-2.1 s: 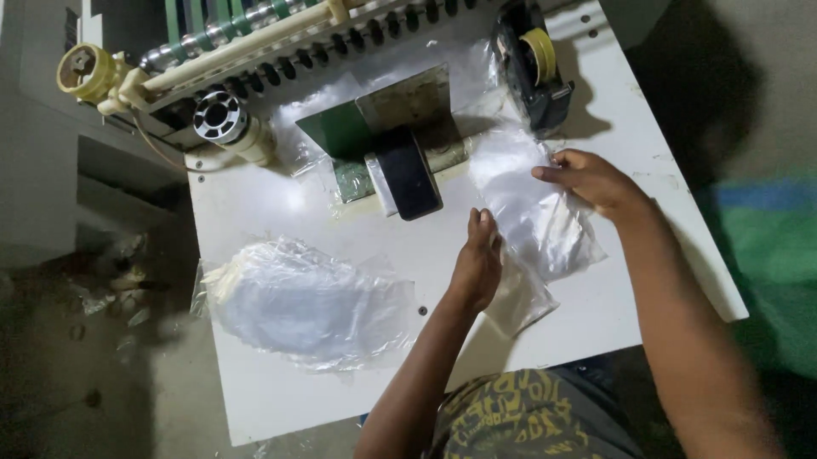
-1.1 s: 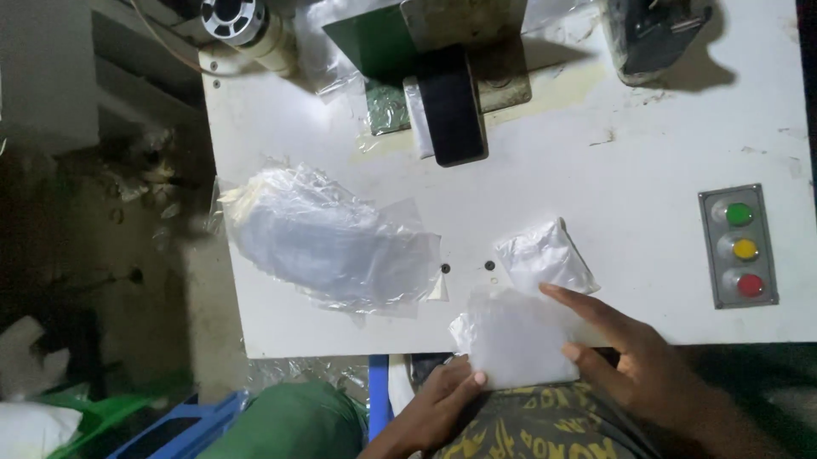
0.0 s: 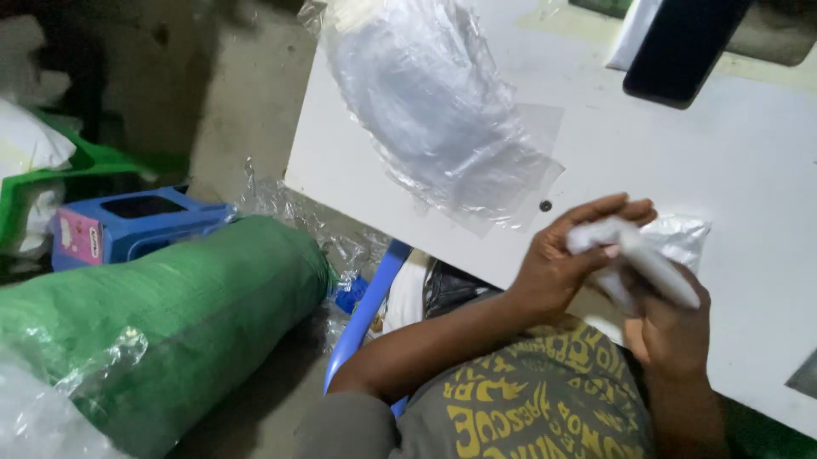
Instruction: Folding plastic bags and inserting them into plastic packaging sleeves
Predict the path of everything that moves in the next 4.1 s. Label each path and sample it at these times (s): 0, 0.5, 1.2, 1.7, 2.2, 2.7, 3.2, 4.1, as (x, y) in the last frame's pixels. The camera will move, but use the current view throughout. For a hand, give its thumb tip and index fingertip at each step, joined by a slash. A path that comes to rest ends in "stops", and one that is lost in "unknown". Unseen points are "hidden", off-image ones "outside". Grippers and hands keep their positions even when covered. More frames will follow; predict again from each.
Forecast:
stack of clear plastic bags: (634, 259) (730, 232) (623, 255) (730, 286) (644, 226) (646, 236) (660, 222) (628, 290)
clear plastic sleeve: hidden (506, 183) (521, 201) (682, 257) (634, 217) (646, 236) (660, 222) (628, 290)
left hand: (612, 244)/(620, 197) (487, 187)/(487, 192) (519, 200)/(519, 198) (626, 266)/(668, 237) (674, 281)/(701, 285) (638, 258)/(660, 205) (630, 245)/(662, 195) (616, 271)/(610, 267)
right hand: (626, 282)/(648, 237) (710, 240)/(743, 224) (610, 276)/(615, 247) (700, 302)/(722, 277) (665, 268)/(661, 254) (660, 233)/(647, 223) (601, 262)/(646, 211) (628, 278)/(616, 274)

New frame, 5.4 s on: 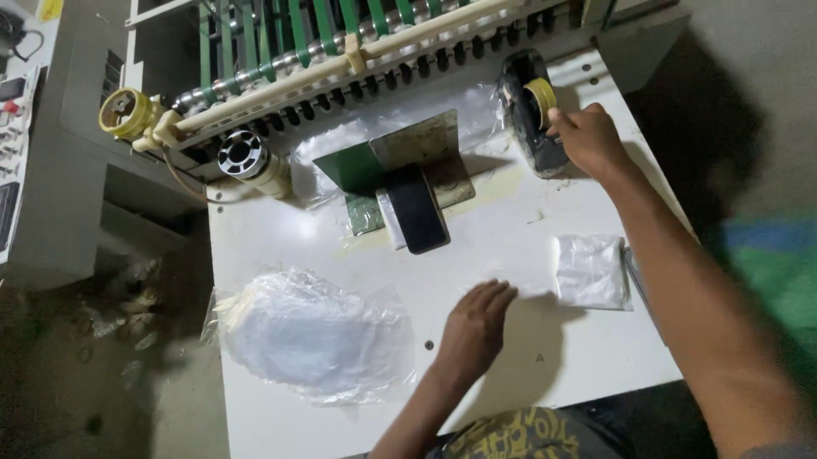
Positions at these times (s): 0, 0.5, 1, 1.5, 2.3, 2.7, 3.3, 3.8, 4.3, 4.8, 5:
stack of clear plastic bags: (511, 283) (534, 307) (586, 306) (589, 289) stops
stack of clear plastic bags: hidden hidden hidden (317, 167) (271, 217) (452, 313) (470, 278) (504, 386) (505, 409) (476, 313) (481, 317)
stack of clear plastic bags: hidden hidden hidden (481, 121) (521, 193) (540, 207) stops
clear plastic sleeve: (511, 283) (534, 307) (586, 306) (589, 289) stops
left hand: (501, 305)/(515, 291) (546, 339)/(552, 315) (572, 305)/(574, 293) (271, 183)/(293, 181) (271, 228)/(264, 225) (423, 321)/(423, 325) (471, 313)/(443, 334) (459, 422)/outside (471, 427)/(471, 395) (445, 321)/(441, 309) (437, 335)/(426, 300)
right hand: (553, 115)/(558, 132) (573, 189)/(571, 188) unknown

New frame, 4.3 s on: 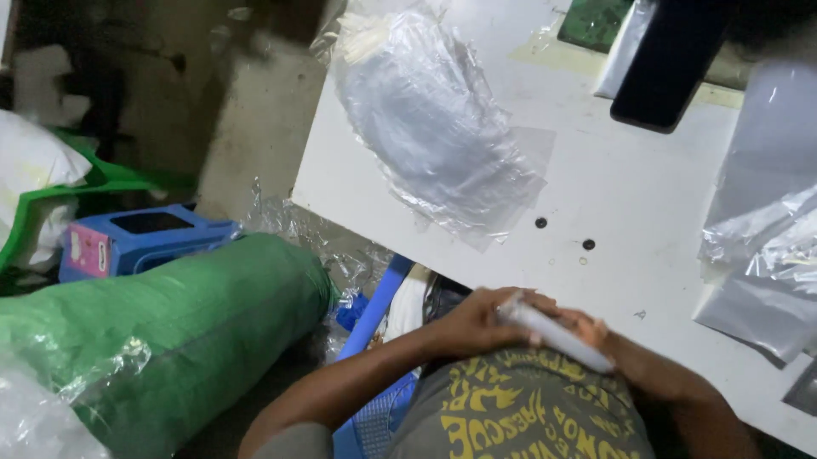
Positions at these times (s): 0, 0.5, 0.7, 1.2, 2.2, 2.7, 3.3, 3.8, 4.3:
stack of clear plastic bags: (555, 334) (627, 247) (632, 256) (700, 223) (695, 248) (639, 201) (624, 267) (629, 256) (620, 263)
clear plastic sleeve: hidden hidden hidden (511, 201) (644, 212) (631, 198) (626, 269) (631, 257) (622, 263)
left hand: (537, 342)/(557, 315) (608, 237)/(608, 219) (598, 250)/(610, 198) (476, 180)/(481, 185) (572, 224)/(604, 198) (671, 269)/(691, 261) (622, 282)/(635, 221) (607, 273)/(632, 221) (613, 261)/(621, 211)
right hand: (581, 344)/(554, 317) (634, 276)/(632, 279) (638, 312)/(616, 257) (685, 234)/(704, 233) (668, 266)/(657, 227) (666, 244)/(663, 248) (640, 240)/(624, 242) (584, 292)/(621, 239) (635, 266)/(654, 236)

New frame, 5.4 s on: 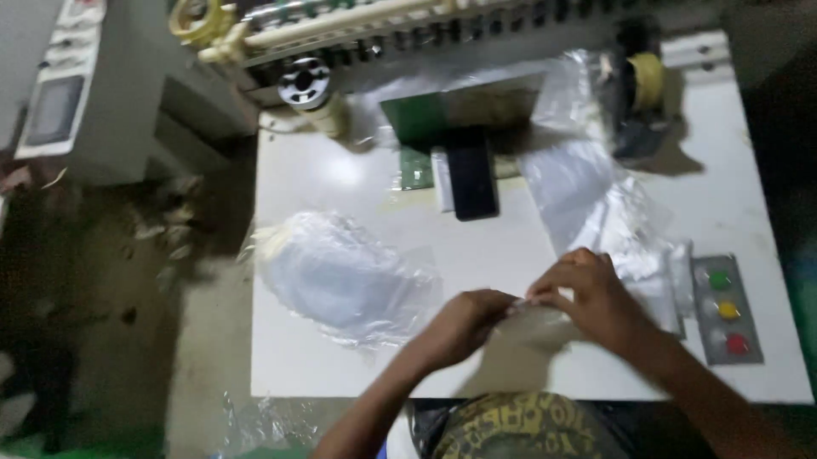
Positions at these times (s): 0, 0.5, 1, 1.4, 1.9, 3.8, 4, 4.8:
stack of clear plastic bags: (536, 319) (453, 342) (468, 340) (552, 342) (534, 374) stops
stack of clear plastic bags: (594, 207) (594, 207) (594, 207) (594, 207) (588, 214) (493, 404) (517, 370) (511, 319)
clear plastic sleeve: (536, 319) (453, 342) (468, 340) (552, 342) (534, 374) stops
left hand: (502, 308)/(506, 305) (513, 321)/(528, 301) (541, 321)/(550, 303) (552, 329)/(562, 313) (540, 223)/(538, 223) (474, 406)/(474, 373) (493, 352)/(491, 346) (183, 354)/(174, 272)

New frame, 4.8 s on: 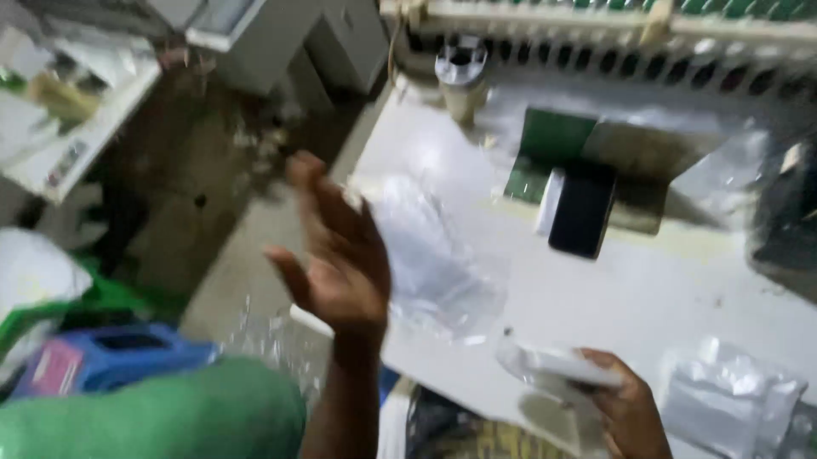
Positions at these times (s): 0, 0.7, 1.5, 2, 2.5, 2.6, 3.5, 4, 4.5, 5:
stack of clear plastic bags: (562, 365) (644, 335) (593, 316) (635, 345) (615, 326) (624, 324) (610, 322) (620, 317) (586, 367) (565, 366)
clear plastic sleeve: hidden (457, 299) (566, 323) (627, 334) (598, 318) (603, 315) (581, 298) (619, 315) (586, 366) (564, 367)
left hand: (299, 249)/(310, 179) (428, 290)/(430, 299) (520, 320)/(520, 319) (584, 331)/(595, 329) (395, 346)/(396, 339) (398, 303)/(399, 296) (632, 341)/(630, 344) (622, 396)/(634, 396) (574, 377)/(571, 325) (558, 370)/(565, 327)
right hand: (575, 385)/(578, 355) (629, 351)/(633, 331) (595, 325)/(586, 316) (632, 339)/(621, 326) (629, 359)/(638, 326) (627, 349)/(637, 324) (634, 361)/(643, 362) (627, 367)/(616, 376) (590, 347)/(572, 351) (543, 400)/(567, 347)

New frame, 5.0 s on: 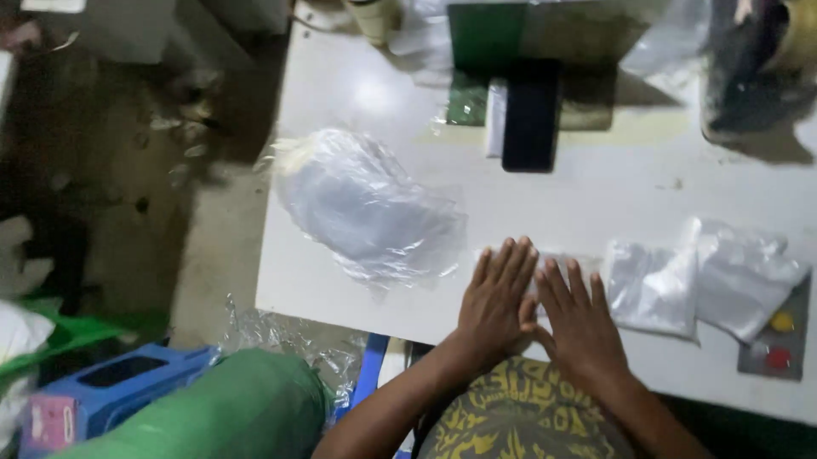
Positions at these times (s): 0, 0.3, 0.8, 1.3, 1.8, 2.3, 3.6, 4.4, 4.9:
stack of clear plastic bags: (543, 280) (541, 270) (542, 313) (552, 297) (546, 244) (567, 257) (643, 296) (643, 296) hidden
clear plastic sleeve: (543, 280) (541, 270) (542, 313) (552, 297) (546, 244) (567, 257) (643, 296) (643, 296) hidden
stack of clear plastic bags: hidden hidden outside outside outside outside outside (453, 101) (593, 204)
stack of clear plastic bags: hidden hidden (670, 4) (670, 4) (670, 4) (670, 4) outside (658, 150) (664, 124)
left hand: (533, 292)/(534, 248) (531, 286)/(520, 242) (535, 305)/(536, 304) (553, 285)/(561, 257) (543, 269)/(575, 255) (570, 286)/(592, 275) outside/(424, 21) (441, 110)/(426, 85) (505, 186)/(479, 151)
right hand: (524, 323)/(540, 266) (559, 287)/(578, 244) (552, 307)/(553, 315) (569, 292)/(556, 277) (797, 49)/(754, 87) (668, 203)/(661, 202) outside (618, 255)/(630, 173) (597, 202)/(606, 189)

